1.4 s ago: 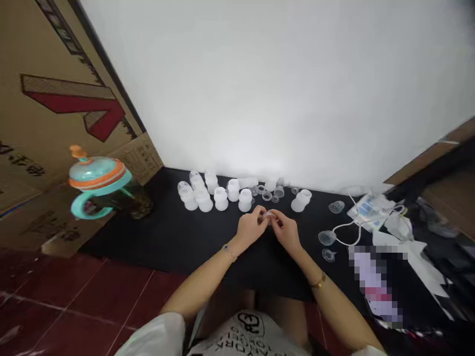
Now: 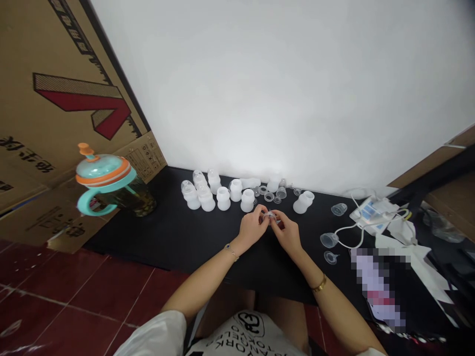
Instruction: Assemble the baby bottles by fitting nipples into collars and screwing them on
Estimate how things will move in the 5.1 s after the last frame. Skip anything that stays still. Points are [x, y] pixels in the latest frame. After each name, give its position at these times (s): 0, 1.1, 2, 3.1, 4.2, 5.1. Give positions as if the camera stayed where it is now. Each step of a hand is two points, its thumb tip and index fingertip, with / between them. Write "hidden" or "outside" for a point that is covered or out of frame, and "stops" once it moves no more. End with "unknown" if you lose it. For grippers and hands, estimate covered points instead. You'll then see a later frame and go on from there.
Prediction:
left hand: [268, 216]/[268, 214] [267, 219]/[267, 217] [267, 216]/[266, 213] [267, 215]/[271, 212] [279, 221]/[274, 215] [277, 218]/[274, 214]
right hand: [272, 218]/[269, 213] [271, 220]/[269, 216] [277, 212]/[275, 206] [280, 214]/[275, 211] [280, 211]/[281, 215] [280, 211]/[280, 211]

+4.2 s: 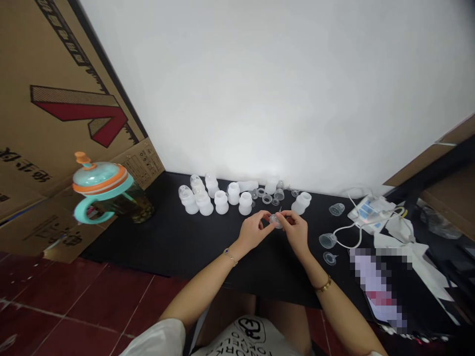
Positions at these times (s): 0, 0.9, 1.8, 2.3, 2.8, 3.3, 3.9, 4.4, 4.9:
left hand: [276, 223]/[272, 218] [274, 221]/[272, 217] [267, 214]/[268, 217] [267, 215]/[268, 215] [264, 213]/[261, 205] [251, 205]/[248, 198] [252, 207]/[247, 200] [256, 211]/[248, 198] [257, 216]/[251, 204]
right hand: [277, 214]/[278, 217] [278, 214]/[278, 213] [271, 217]/[268, 214] [270, 218]/[269, 212] stops

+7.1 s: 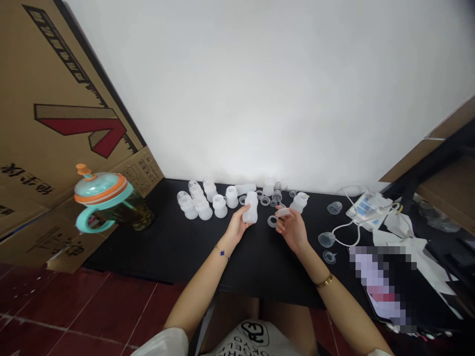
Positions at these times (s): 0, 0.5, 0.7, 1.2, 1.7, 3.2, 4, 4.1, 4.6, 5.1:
frosted white baby bottle: [251, 208] [252, 207] [252, 207] [255, 208] [253, 209] [264, 217] stops
left hand: [250, 205]/[252, 205] [248, 203]/[255, 203] [248, 203]/[255, 203] [255, 208]/[255, 205] [252, 205]/[255, 206] [269, 224]/[264, 213] stops
right hand: [288, 208]/[279, 207] [288, 206]/[278, 209] [288, 206]/[278, 211] [280, 211]/[277, 206] [287, 206]/[279, 210] [281, 212]/[280, 205] [281, 211]/[279, 205] [280, 211]/[279, 205] [279, 212]/[279, 205] [277, 214]/[278, 205]

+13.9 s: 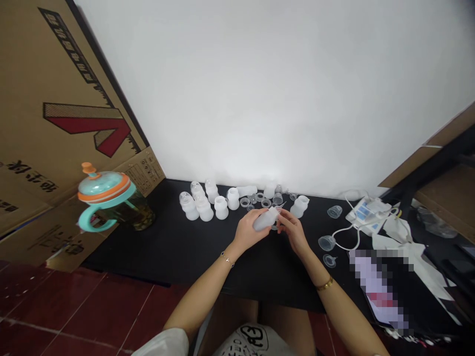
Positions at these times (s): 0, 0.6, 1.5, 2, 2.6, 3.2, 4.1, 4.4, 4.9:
right hand: [278, 216]/[275, 210] [279, 216]/[275, 211] [277, 216]/[280, 217] [278, 215]/[279, 218] [284, 211]/[278, 209] [283, 212]/[278, 211] [281, 212]/[281, 217] stops

